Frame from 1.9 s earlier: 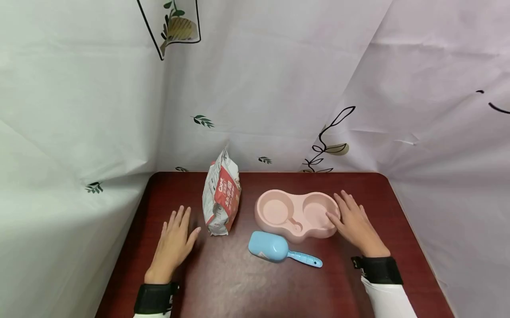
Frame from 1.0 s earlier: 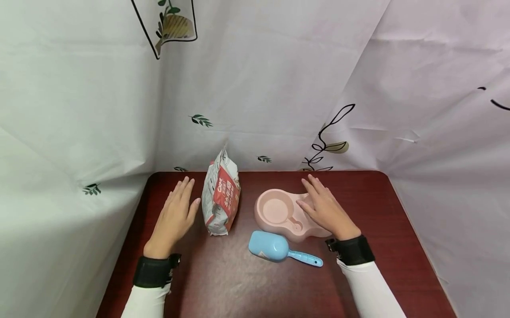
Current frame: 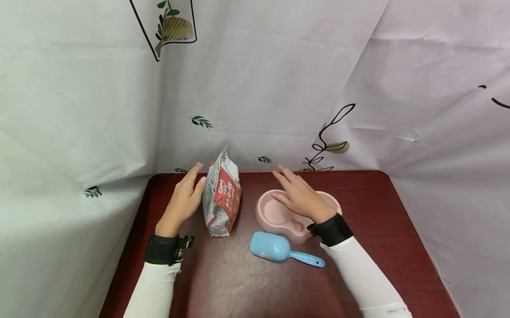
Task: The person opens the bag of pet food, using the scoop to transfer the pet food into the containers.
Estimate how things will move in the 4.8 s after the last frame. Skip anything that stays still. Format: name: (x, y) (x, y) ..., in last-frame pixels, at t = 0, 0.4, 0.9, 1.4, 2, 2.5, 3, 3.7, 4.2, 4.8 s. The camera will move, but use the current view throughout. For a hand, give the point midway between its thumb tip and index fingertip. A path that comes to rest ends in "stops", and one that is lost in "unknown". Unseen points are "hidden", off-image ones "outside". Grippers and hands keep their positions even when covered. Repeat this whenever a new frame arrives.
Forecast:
white and red pet food bag: (222, 195) (222, 195) (222, 195) (223, 196) (223, 201) (227, 206) stops
left hand: (204, 171) (211, 167) (220, 159) (223, 155) (224, 161) (230, 168) (233, 165) (228, 174) (231, 178) (231, 178)
right hand: (275, 185) (261, 182) (242, 172) (233, 169) (228, 173) (231, 174) (233, 171) (232, 172) stops

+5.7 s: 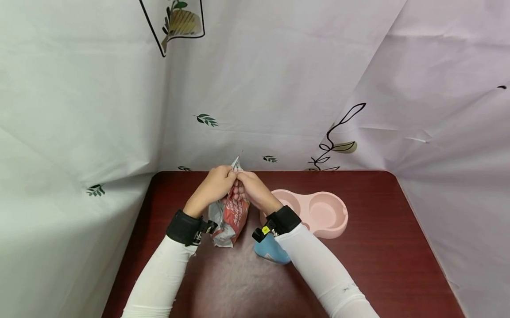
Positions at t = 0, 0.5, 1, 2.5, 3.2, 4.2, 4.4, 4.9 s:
left hand: (234, 179) (231, 177) (231, 178) (232, 180) (229, 182) (224, 179) (220, 177) (214, 175)
right hand: (235, 179) (234, 180) (237, 181) (235, 181) (241, 184) (250, 187) (254, 186) (264, 186)

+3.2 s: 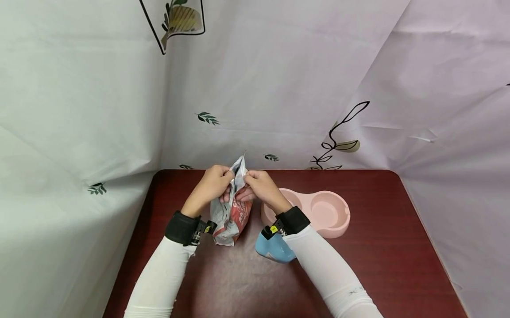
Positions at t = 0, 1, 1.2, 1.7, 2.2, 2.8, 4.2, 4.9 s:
white and red pet food bag: (232, 205) (233, 204) (234, 202) (235, 202) (235, 202) (235, 202) (229, 193) (230, 192)
left hand: (230, 181) (225, 178) (221, 176) (215, 174) (223, 171) (230, 166) (234, 165) (236, 174)
right hand: (242, 183) (251, 187) (255, 185) (266, 185) (262, 182) (251, 183) (240, 192) (243, 193)

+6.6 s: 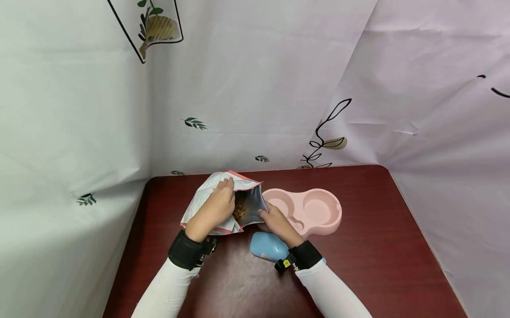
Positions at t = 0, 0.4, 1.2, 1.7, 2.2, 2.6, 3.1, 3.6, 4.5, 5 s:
left hand: (233, 185) (239, 189) (235, 192) (235, 190) (230, 191) (234, 193) (236, 194) stops
right hand: (259, 207) (262, 212) (262, 214) (264, 214) (258, 222) (260, 225) (273, 217) (297, 227) (305, 256) (306, 261)

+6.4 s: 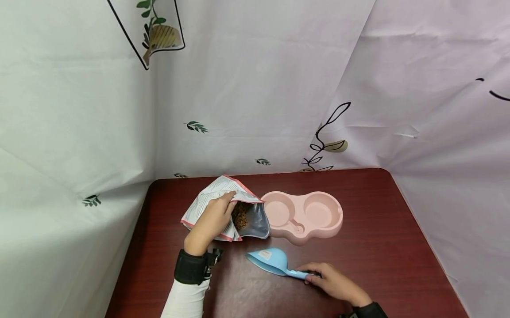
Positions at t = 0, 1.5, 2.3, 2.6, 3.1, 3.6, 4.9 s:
blue plastic scoop: (277, 265) (286, 250) (284, 249) (283, 249) (283, 249) (287, 248) (302, 237)
right hand: (303, 278) (312, 255) (296, 262) (294, 267) (293, 268) (299, 268) (320, 259)

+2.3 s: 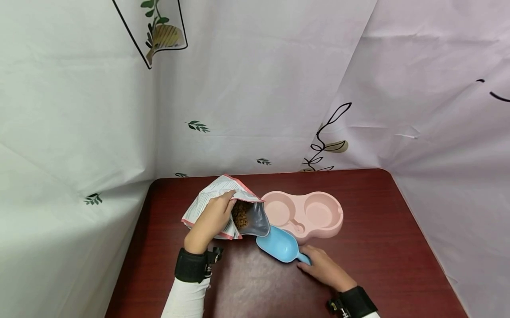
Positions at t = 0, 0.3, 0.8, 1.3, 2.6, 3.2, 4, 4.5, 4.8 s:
blue plastic scoop: (284, 248) (283, 248) (283, 248) (287, 247) (303, 236) (277, 230) (262, 221) (254, 219) (250, 219)
right hand: (296, 262) (294, 266) (293, 268) (299, 268) (320, 258) (295, 245) (275, 233) (264, 230) (256, 228)

